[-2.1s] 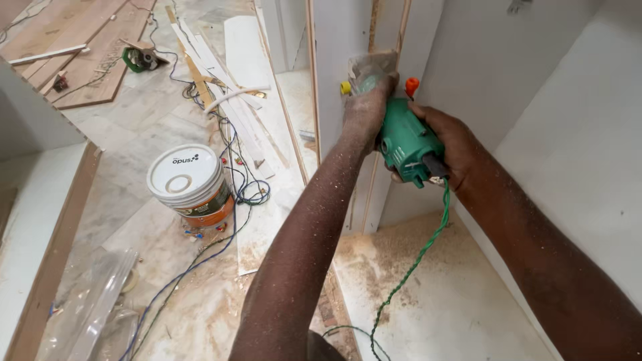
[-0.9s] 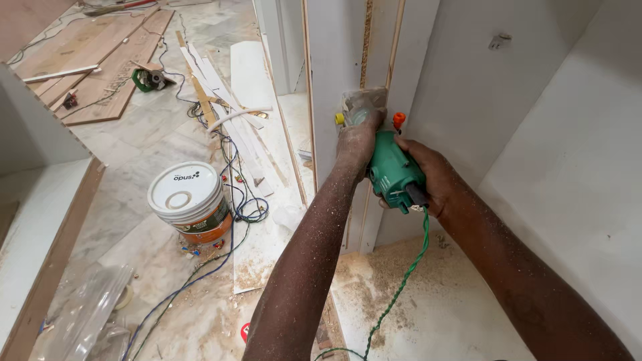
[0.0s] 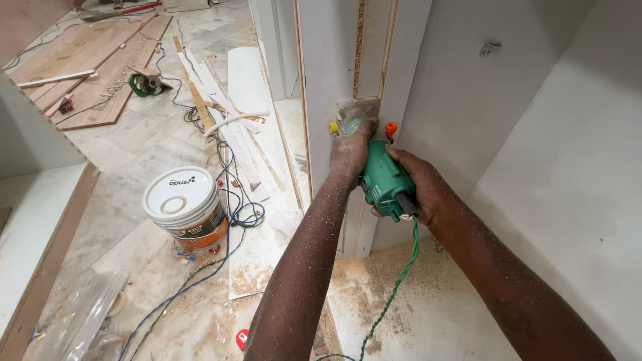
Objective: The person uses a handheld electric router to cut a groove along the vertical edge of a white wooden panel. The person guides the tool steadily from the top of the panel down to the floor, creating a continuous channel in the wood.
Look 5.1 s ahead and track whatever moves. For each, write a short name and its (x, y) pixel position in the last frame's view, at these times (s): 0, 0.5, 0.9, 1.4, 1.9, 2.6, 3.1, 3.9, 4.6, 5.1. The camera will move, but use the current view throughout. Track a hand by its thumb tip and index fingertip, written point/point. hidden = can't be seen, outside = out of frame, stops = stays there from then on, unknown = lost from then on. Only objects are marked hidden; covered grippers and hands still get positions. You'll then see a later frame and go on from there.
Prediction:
green electric router: (380, 165) (378, 166) (377, 167) (377, 169) (377, 171) (377, 174) (377, 175) (376, 178) stops
left hand: (374, 120)/(367, 137) (372, 121)/(368, 138) (371, 123)/(365, 140) (370, 125)/(366, 139) (370, 129)/(368, 143) (371, 131)/(366, 147) (371, 133)/(366, 149) (370, 136)/(366, 152) (370, 138)/(362, 155) (369, 140)/(362, 157)
right hand: (390, 146)/(370, 163) (389, 148)/(370, 165) (387, 149)/(368, 165) (387, 151)/(369, 167) (385, 152)/(364, 170) (386, 155)/(366, 172) (387, 157)/(368, 173) (384, 160)/(364, 175) stops

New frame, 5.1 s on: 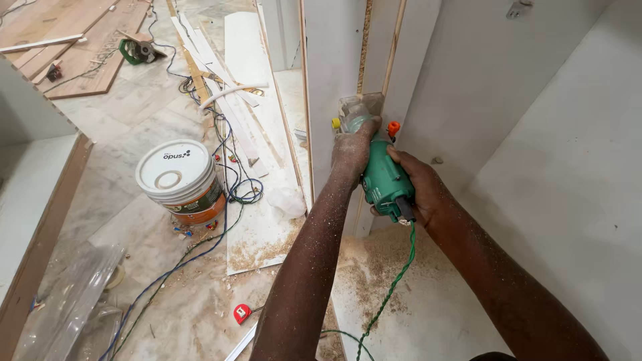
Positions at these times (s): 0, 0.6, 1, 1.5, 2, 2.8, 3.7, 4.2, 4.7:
green electric router: (382, 164) (380, 168) (379, 170) (380, 171) (379, 173) (380, 175) (381, 179) stops
left hand: (376, 119)/(367, 137) (374, 123)/(364, 139) (374, 125)/(359, 143) (375, 127)/(370, 143) (376, 129)/(374, 132) (376, 131)/(370, 148) (381, 138)/(370, 156) (377, 141)/(363, 158) (376, 140)/(357, 157)
right hand: (392, 147)/(372, 160) (390, 150)/(370, 165) (388, 152)/(369, 163) (390, 155)/(376, 165) (387, 155)/(371, 170) (389, 157)/(373, 172) (388, 162)/(369, 171) stops

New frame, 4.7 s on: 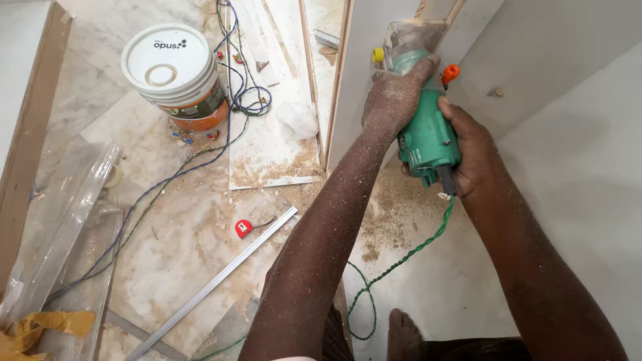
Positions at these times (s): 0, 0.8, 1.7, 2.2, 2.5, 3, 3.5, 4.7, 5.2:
green electric router: (424, 117) (425, 123) (422, 128) (422, 128) (420, 130) (420, 131) (420, 133) (415, 135) (415, 137)
left hand: (435, 62)/(398, 80) (436, 67)/(406, 91) (433, 71)/(406, 90) (433, 72)/(406, 93) (432, 73)/(396, 90) (430, 75)/(399, 93) (431, 76)/(390, 91) (424, 82)/(397, 97) (423, 87)/(396, 95)
right hand: (447, 100)/(415, 108) (446, 105)/(418, 114) (442, 109)/(415, 122) (439, 109)/(413, 123) (439, 110)/(412, 121) (439, 110)/(411, 126) (437, 109)/(410, 126) (433, 110)/(411, 125) (430, 113)/(407, 128)

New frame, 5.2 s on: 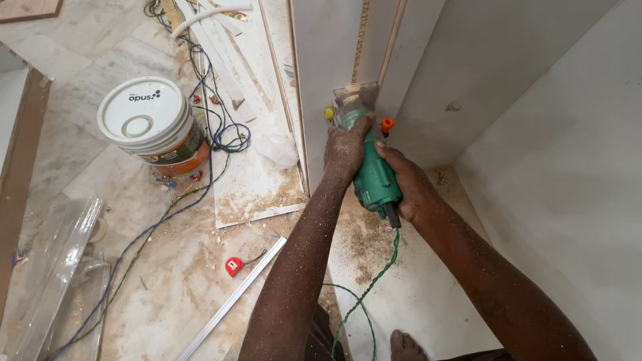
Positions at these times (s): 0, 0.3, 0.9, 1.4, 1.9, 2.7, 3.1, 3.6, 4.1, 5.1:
green electric router: (372, 162) (372, 164) (372, 165) (372, 166) (371, 168) (369, 171) stops
left hand: (371, 118)/(353, 125) (372, 119)/(359, 129) (371, 119)/(352, 131) (371, 120)/(354, 131) (370, 124)/(352, 134) (367, 125)/(352, 134) (367, 125)/(352, 139) stops

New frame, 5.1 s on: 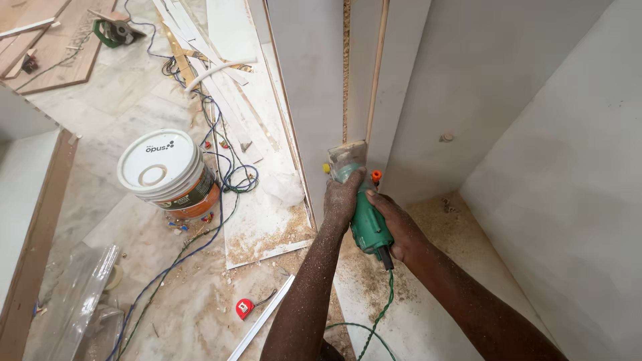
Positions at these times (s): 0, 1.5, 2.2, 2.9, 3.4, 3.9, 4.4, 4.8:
left hand: (361, 170)/(350, 182) (357, 174)/(349, 181) (356, 176)/(352, 183) (355, 179)/(346, 189) stops
right hand: (370, 191)/(361, 198) (366, 196)/(358, 199) (365, 198)/(358, 202) (364, 201)/(355, 205) stops

